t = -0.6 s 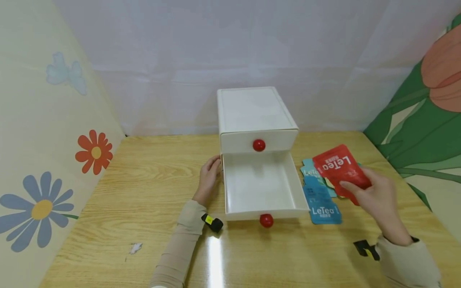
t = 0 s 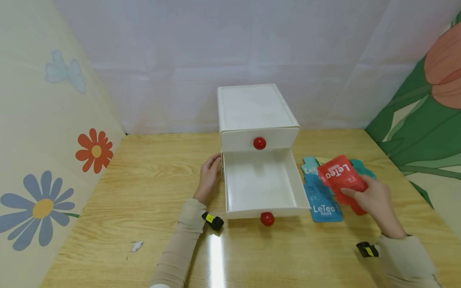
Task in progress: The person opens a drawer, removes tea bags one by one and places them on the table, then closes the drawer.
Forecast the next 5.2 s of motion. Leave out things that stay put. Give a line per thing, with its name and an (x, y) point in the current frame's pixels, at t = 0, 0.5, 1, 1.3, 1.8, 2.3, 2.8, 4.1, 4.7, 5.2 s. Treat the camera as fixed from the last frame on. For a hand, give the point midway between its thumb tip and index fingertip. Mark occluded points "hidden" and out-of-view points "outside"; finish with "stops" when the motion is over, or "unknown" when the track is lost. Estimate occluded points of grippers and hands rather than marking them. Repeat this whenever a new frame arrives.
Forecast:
red LeTea tea bag: (344, 181) (341, 187) (338, 192) (337, 194) (333, 193) stops
right hand: (359, 184) (358, 189) (359, 195) (362, 194) (353, 186) (343, 182) (329, 181) (278, 229) (269, 226) (271, 221)

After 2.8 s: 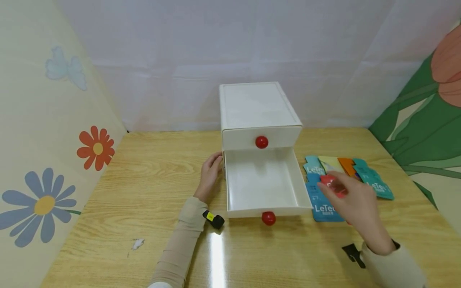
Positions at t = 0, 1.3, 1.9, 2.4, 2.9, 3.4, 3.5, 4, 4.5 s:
white drawer with red knob: (268, 210) (268, 210) (269, 211) (270, 208) (271, 205) (269, 201) (268, 201) (267, 195) (266, 192)
right hand: (332, 180) (280, 229) (270, 225) (273, 221) (275, 217) (272, 212) (272, 211) (271, 204) (270, 201)

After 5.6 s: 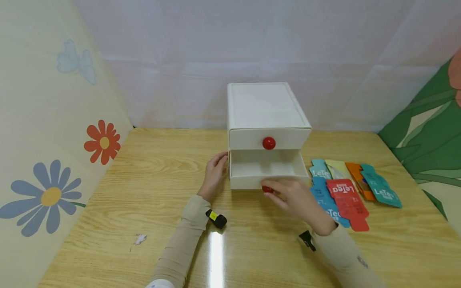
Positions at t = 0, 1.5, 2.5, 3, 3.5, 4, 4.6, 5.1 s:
white drawer with red knob: (269, 181) (265, 166) (263, 157) stops
right hand: (272, 190) (270, 173) (267, 162) (269, 168) (265, 180) stops

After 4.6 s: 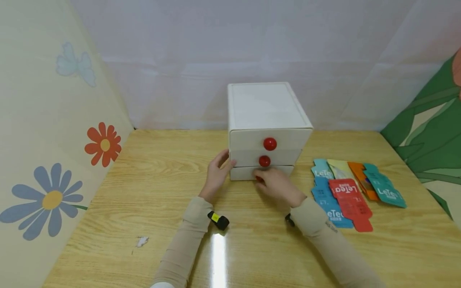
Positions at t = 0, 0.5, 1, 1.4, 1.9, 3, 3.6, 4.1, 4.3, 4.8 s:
white drawer with red knob: (260, 173) (260, 173) (260, 174) (262, 181) (262, 184) (263, 189) (264, 193) (265, 196) (265, 198) (265, 202)
right hand: (265, 182) (268, 181) (269, 183) (269, 190) (268, 193) (268, 199) (269, 203) (269, 206) (270, 208) (269, 213)

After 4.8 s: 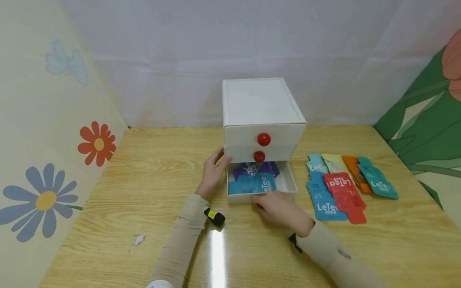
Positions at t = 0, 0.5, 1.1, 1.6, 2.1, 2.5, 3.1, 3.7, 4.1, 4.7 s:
white drawer with red knob: (261, 198) (263, 205) (263, 209) stops
blue LeTea tea bag: (254, 184) (254, 184) (254, 184) (254, 184) (254, 184) (254, 184) (248, 201) (246, 201) (248, 204) (251, 199)
right hand: (266, 208) (266, 216) (267, 221) (267, 224) (267, 205) (262, 195) (260, 197) (260, 198) (263, 203) (267, 198)

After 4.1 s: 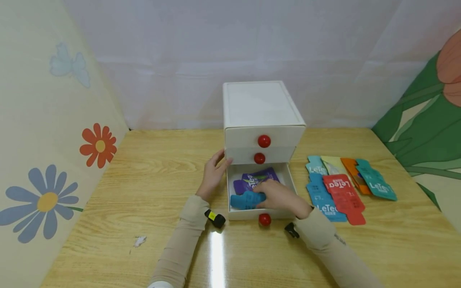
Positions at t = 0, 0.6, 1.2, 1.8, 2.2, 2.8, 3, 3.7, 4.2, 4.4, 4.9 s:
blue LeTea tea bag: (251, 200) (253, 195) (261, 190) (271, 184) (287, 182) (314, 182) (327, 182) (361, 189) (375, 193) (376, 198) (376, 201)
right hand: (263, 204) (267, 199) (275, 198) (286, 191) (305, 192) (330, 191) (339, 187) (374, 191) (390, 187) (391, 190) (390, 191)

